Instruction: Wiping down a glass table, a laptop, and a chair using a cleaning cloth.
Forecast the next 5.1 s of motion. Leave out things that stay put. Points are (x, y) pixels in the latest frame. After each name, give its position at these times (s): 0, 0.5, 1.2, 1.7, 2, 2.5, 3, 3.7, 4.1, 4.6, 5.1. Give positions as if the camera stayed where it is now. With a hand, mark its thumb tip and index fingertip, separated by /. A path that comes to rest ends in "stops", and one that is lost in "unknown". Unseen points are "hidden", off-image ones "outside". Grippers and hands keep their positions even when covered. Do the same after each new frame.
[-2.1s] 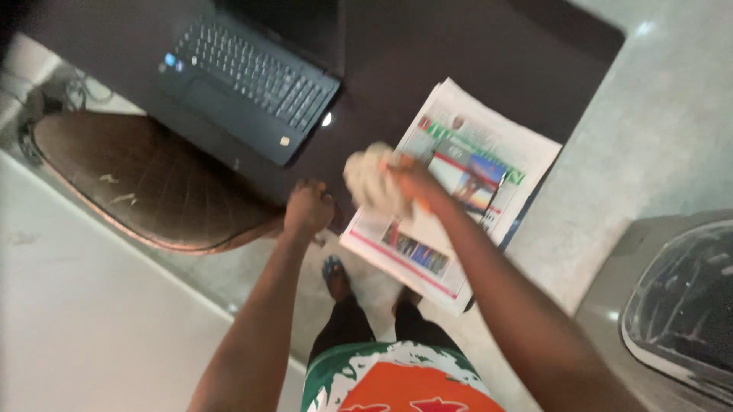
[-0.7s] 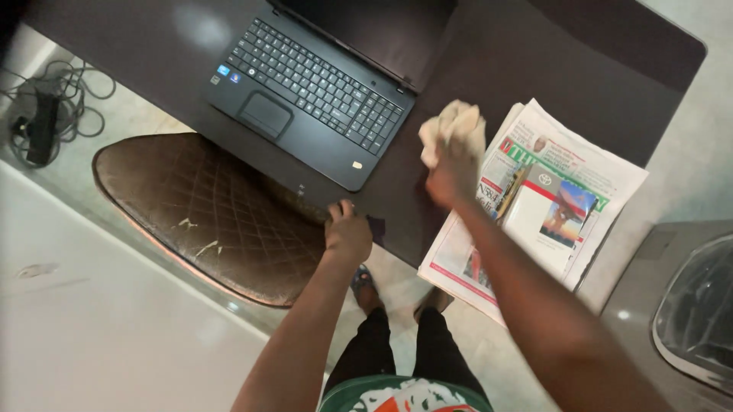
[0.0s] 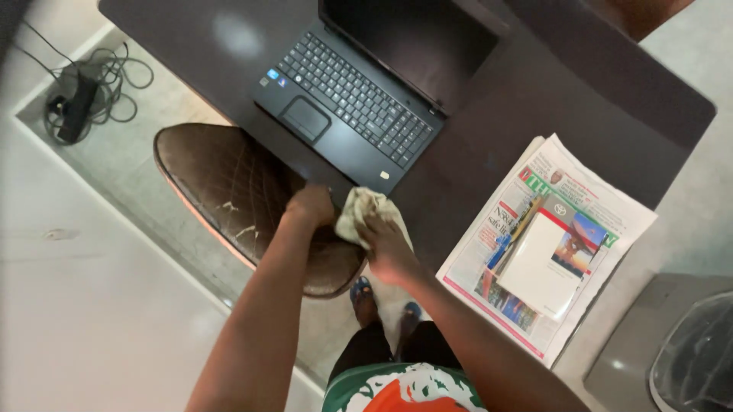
cream cleaning cloth: (370, 216) (336, 180) (283, 132) (311, 161) (279, 130) (344, 131) (370, 164) (343, 124) (336, 131) (364, 97) (298, 66)
left hand: (325, 202)/(324, 196) (322, 191)/(313, 179) (258, 147)/(257, 133) (253, 137)/(252, 129) (253, 139)/(249, 127) (252, 138)/(252, 131) (249, 141)/(249, 132) (253, 100)/(263, 72) (252, 108)/(268, 78) (252, 102)/(264, 61) (256, 104)/(263, 68)
right hand: (368, 244)/(356, 219) (331, 217)/(319, 193) (273, 169)/(266, 145) (308, 187)/(304, 158) (266, 160)/(266, 143) (335, 158)/(339, 139) (348, 190)/(359, 158) (329, 139)/(347, 120) (313, 141)/(337, 118) (353, 109)/(366, 86) (282, 81)/(299, 60)

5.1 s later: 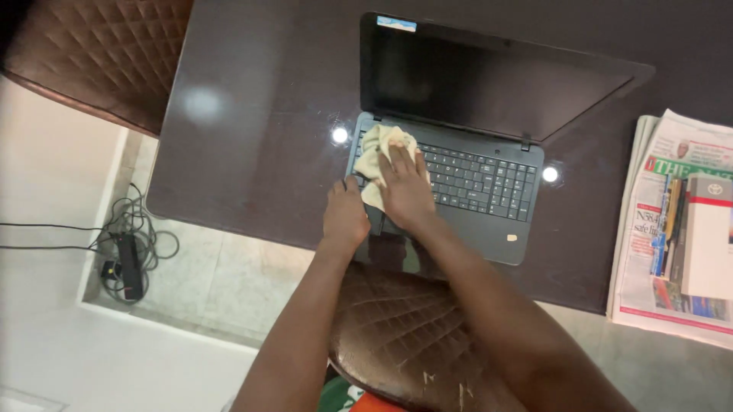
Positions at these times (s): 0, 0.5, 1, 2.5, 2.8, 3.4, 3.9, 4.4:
cream cleaning cloth: (387, 158) (415, 168) (403, 154) (483, 194) (446, 163) (376, 167) (371, 148) (484, 163)
left hand: (360, 218)/(349, 177) (355, 215)/(352, 181) (359, 220)/(343, 173) (360, 223)/(338, 175) (355, 218)/(335, 179) (344, 210)/(345, 186) (342, 194)/(335, 186) (346, 189)/(336, 186)
right hand: (378, 182)/(383, 151) (411, 183)/(421, 154) (403, 176)/(403, 146) (471, 205)/(496, 182) (428, 174)/(446, 148) (375, 188)/(379, 159) (358, 170)/(363, 139) (473, 170)/(482, 146)

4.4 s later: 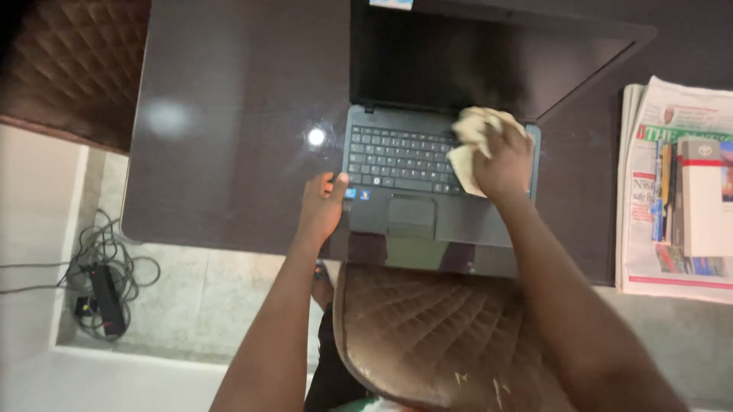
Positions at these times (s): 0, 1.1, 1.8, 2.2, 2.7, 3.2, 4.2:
cream cleaning cloth: (484, 143) (363, 211) (368, 201) (412, 211) (407, 195) (395, 136) (298, 190)
left hand: (343, 178)/(331, 176) (339, 183)/(336, 178) (331, 210)/(339, 188) (342, 215)/(338, 180) (337, 211)/(336, 181) (306, 211)/(311, 192) (195, 164)/(193, 132)
right hand: (473, 151)/(481, 126) (373, 233)/(366, 205) (374, 227)/(372, 197) (409, 241)/(416, 227) (395, 218)/(409, 188) (363, 158)/(391, 128) (264, 201)/(299, 186)

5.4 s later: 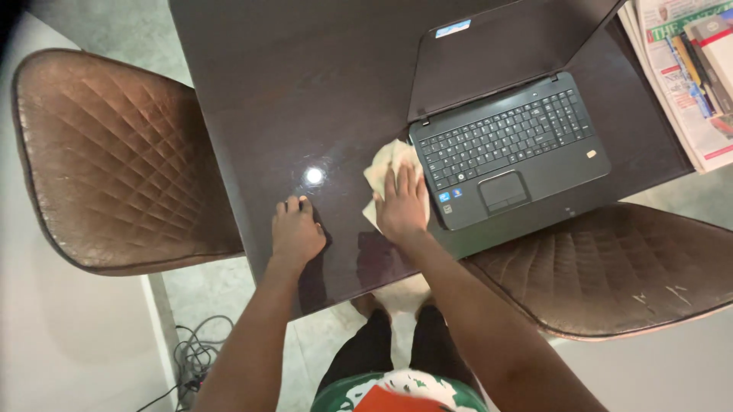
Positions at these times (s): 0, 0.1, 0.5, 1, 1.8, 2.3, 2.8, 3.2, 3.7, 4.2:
cream cleaning cloth: (395, 177) (393, 176) (401, 199) (397, 226) (370, 257) (388, 219) (333, 191) (265, 190) (288, 187) (265, 180)
left hand: (318, 226)/(302, 197) (317, 228)/(301, 198) (321, 229)/(299, 202) (281, 272)/(264, 242) (284, 274)/(272, 242) (269, 280)/(269, 245) (228, 255)/(225, 227) (221, 218)/(214, 199) (220, 199)/(211, 185) (212, 178)/(202, 164)
right hand: (377, 199)/(393, 173) (375, 194)/(392, 167) (381, 224)/(398, 194) (387, 263)/(380, 235) (366, 294)/(363, 262) (365, 248)/(371, 220) (326, 228)/(329, 204) (273, 213)/(261, 193) (296, 203)/(290, 183) (299, 185)/(284, 170)

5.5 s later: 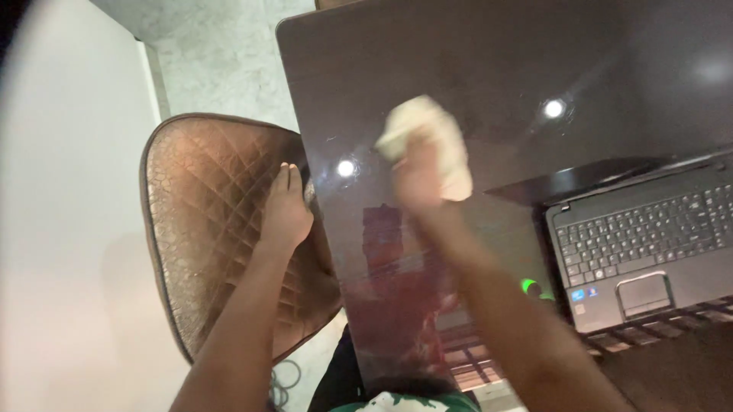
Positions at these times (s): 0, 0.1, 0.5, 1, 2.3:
cream cleaning cloth: (425, 141) (355, 182) (465, 73) (444, 4) (434, 171)
left hand: (301, 201)/(291, 164) (299, 198)/(288, 163) (291, 191)/(289, 159) (319, 158)/(321, 131) (332, 151)/(337, 133)
right hand: (417, 160)/(426, 132) (380, 193)/(369, 165) (437, 109)/(445, 82) (448, 47)/(450, 24) (452, 203)/(450, 181)

